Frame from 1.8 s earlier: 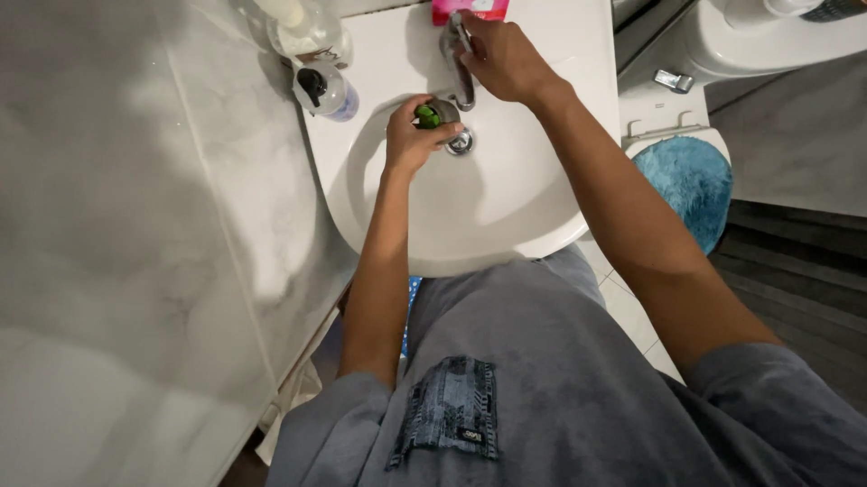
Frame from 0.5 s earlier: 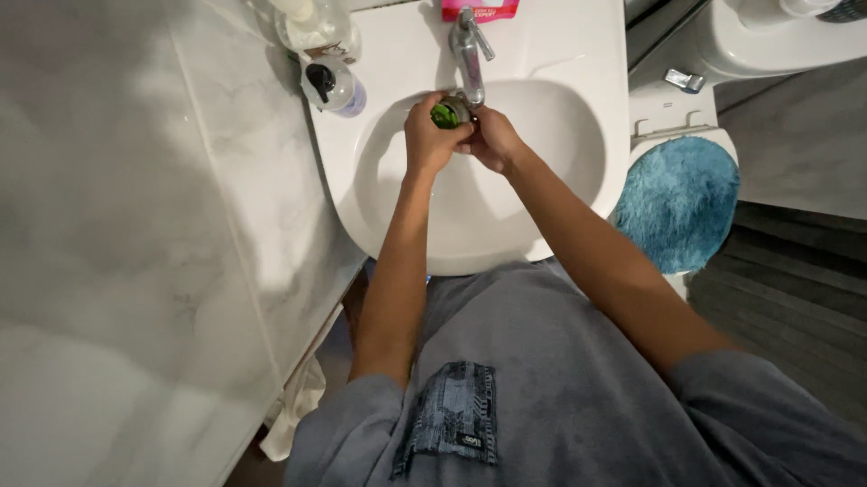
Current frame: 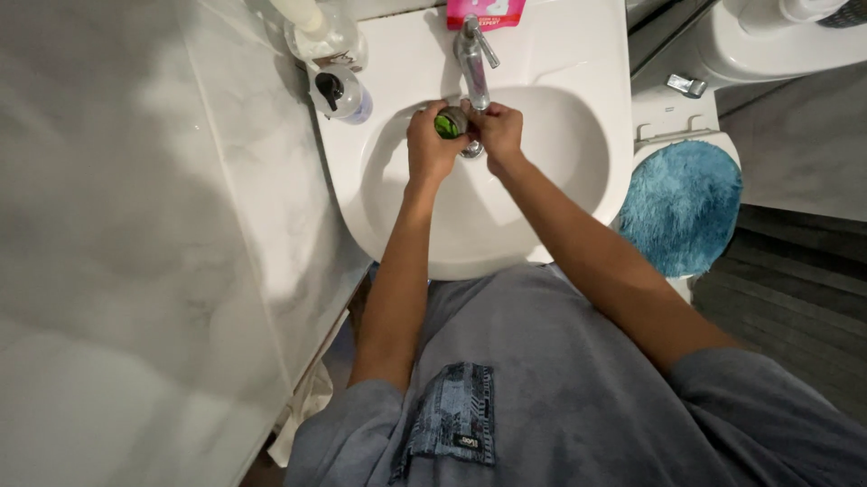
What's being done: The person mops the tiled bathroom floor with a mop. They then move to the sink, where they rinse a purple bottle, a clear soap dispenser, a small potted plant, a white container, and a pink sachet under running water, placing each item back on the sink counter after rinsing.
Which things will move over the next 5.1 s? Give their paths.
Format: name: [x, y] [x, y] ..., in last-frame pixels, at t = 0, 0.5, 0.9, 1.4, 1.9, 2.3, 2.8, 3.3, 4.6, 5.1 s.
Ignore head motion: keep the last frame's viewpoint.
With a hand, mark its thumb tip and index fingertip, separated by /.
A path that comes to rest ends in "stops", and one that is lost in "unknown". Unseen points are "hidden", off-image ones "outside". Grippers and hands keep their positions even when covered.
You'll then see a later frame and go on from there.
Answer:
small potted plant in a dark pot: [450, 123] [456, 127] [458, 126] [465, 131] [466, 133] [464, 129] [468, 133] [460, 125] [436, 163] [473, 169]
chrome faucet lever: [486, 49] [486, 49] [486, 49] [486, 49] [486, 49] [486, 49] [486, 49] [486, 49] [498, 35] [469, 43]
left hand: [472, 138]/[444, 105] [478, 144]/[453, 106] [473, 147]/[456, 105] [478, 149]/[459, 110] [479, 152]/[460, 108] [480, 145]/[458, 103] [479, 151]/[462, 102] [474, 140]/[452, 102] [456, 180]/[420, 133] [488, 190]/[456, 127]
right hand: [467, 99]/[472, 116] [460, 108]/[461, 121] [465, 105]/[447, 113] [461, 99]/[483, 112] [475, 110]/[469, 129] [478, 110]/[456, 121] [472, 106]/[458, 122] [481, 132]/[467, 130] [502, 58]/[510, 21] [498, 144]/[462, 156]

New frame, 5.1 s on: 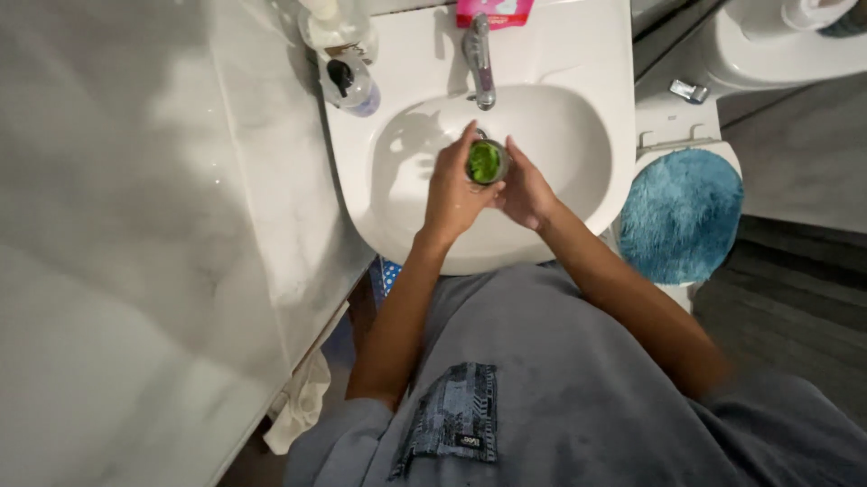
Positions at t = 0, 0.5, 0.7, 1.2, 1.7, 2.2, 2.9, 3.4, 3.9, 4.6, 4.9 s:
small potted plant in a dark pot: [486, 161] [504, 170] [504, 174] [595, 177] [855, 179] outside outside outside stops
leafy plant in a tan-rimmed pot: [848, 19] [848, 19] [848, 19] [848, 19] [848, 19] [848, 19] [848, 19] [848, 19] outside outside outside
left hand: [500, 184]/[469, 119] [514, 196]/[505, 121] [509, 198]/[500, 127] [597, 203]/[576, 118] [838, 211]/[846, 113] [815, 169]/[786, 110] [799, 167]/[750, 119] [796, 163]/[747, 116] [820, 163]/[780, 110] outside [759, 149]/[742, 103]
right hand: [510, 138]/[473, 150] [516, 142]/[497, 154] [517, 142]/[513, 160] [582, 222]/[611, 156] [806, 194]/outside outside outside outside outside outside [845, 110]/outside

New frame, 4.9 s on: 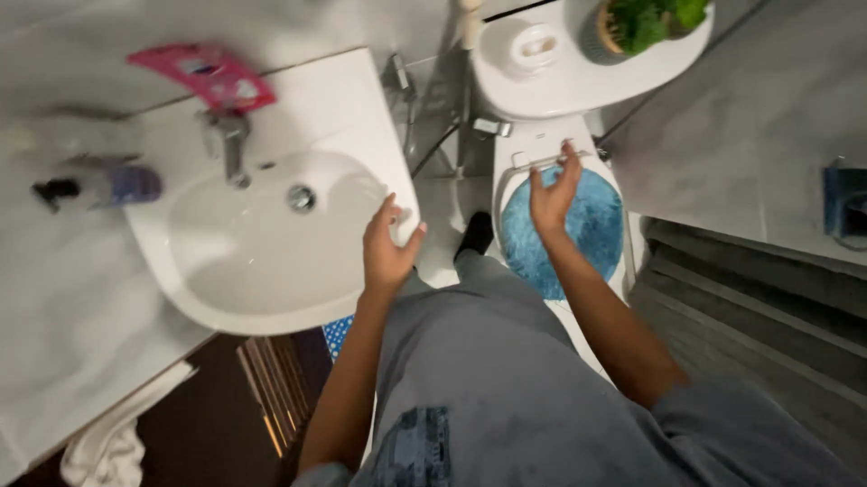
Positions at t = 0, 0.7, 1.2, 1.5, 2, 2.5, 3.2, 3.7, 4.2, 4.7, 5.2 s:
pink Domex sachet: [206, 76] [206, 76] [251, 128] [290, 202] [205, 273] [217, 241] [234, 225] [202, 202] [237, 211] [224, 206] [236, 199]
chrome faucet lever: [213, 135] [213, 135] [213, 135] [213, 135] [213, 135] [168, 138] [104, 146] stops
left hand: [423, 228]/[391, 194] [179, 237]/[131, 230] [103, 191]/[34, 197] [81, 190]/[12, 197] [188, 278]/[193, 274] [199, 242]/[208, 240] [234, 206]/[240, 205] [220, 200]/[221, 209] [219, 217]/[225, 221] [176, 200]/[196, 205] [200, 200]/[231, 188]
right hand: [534, 169]/[570, 142] [240, 87]/[243, 67] [264, 146]/[275, 144] [304, 216]/[311, 216] [234, 229]/[239, 220] [178, 152]/[150, 112] [222, 213]/[233, 208] [190, 242]/[180, 209] [243, 194]/[251, 198] [247, 186]/[262, 202] [208, 198]/[230, 184]

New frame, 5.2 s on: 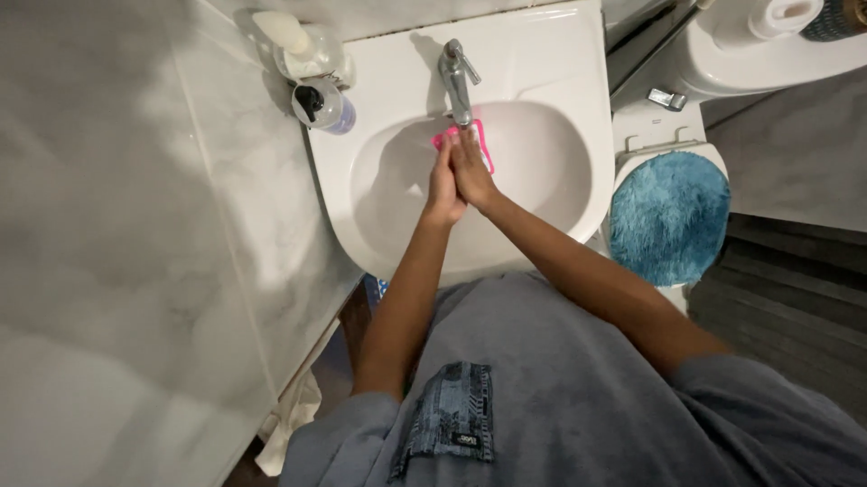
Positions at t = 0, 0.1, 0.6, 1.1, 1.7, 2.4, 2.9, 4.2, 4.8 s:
pink Domex sachet: [467, 145] [462, 151] [463, 160] [469, 156] [468, 177] [468, 172] [479, 161] [470, 165] [481, 154]
left hand: [443, 142]/[460, 133] [434, 140]/[453, 133] [437, 148]/[458, 133] [447, 147]/[459, 150] [448, 141]/[465, 138] [432, 146]/[447, 139] [443, 148]/[457, 135] [461, 137]/[480, 128] [446, 146]/[439, 147]
right hand: [455, 140]/[459, 128] [442, 159]/[444, 137] [446, 152]/[443, 127] [482, 148]/[481, 134] [482, 222]/[470, 194] [459, 146]/[472, 155] [449, 177]/[449, 143] [462, 155]/[453, 132] [504, 127]/[505, 124]

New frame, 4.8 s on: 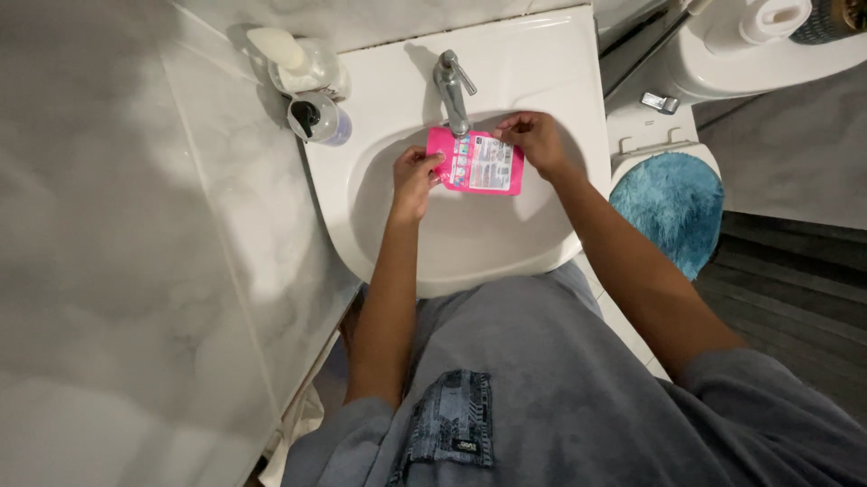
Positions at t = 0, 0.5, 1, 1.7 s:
pink Domex sachet: [475, 161] [471, 162] [455, 152] [473, 168]
left hand: [440, 153]/[433, 153] [455, 143]/[454, 137] [448, 147]/[450, 141] [425, 162]/[414, 154]
right hand: [498, 134]/[499, 131] [489, 95]/[497, 67] [484, 122]/[485, 81] [489, 179]/[482, 171]

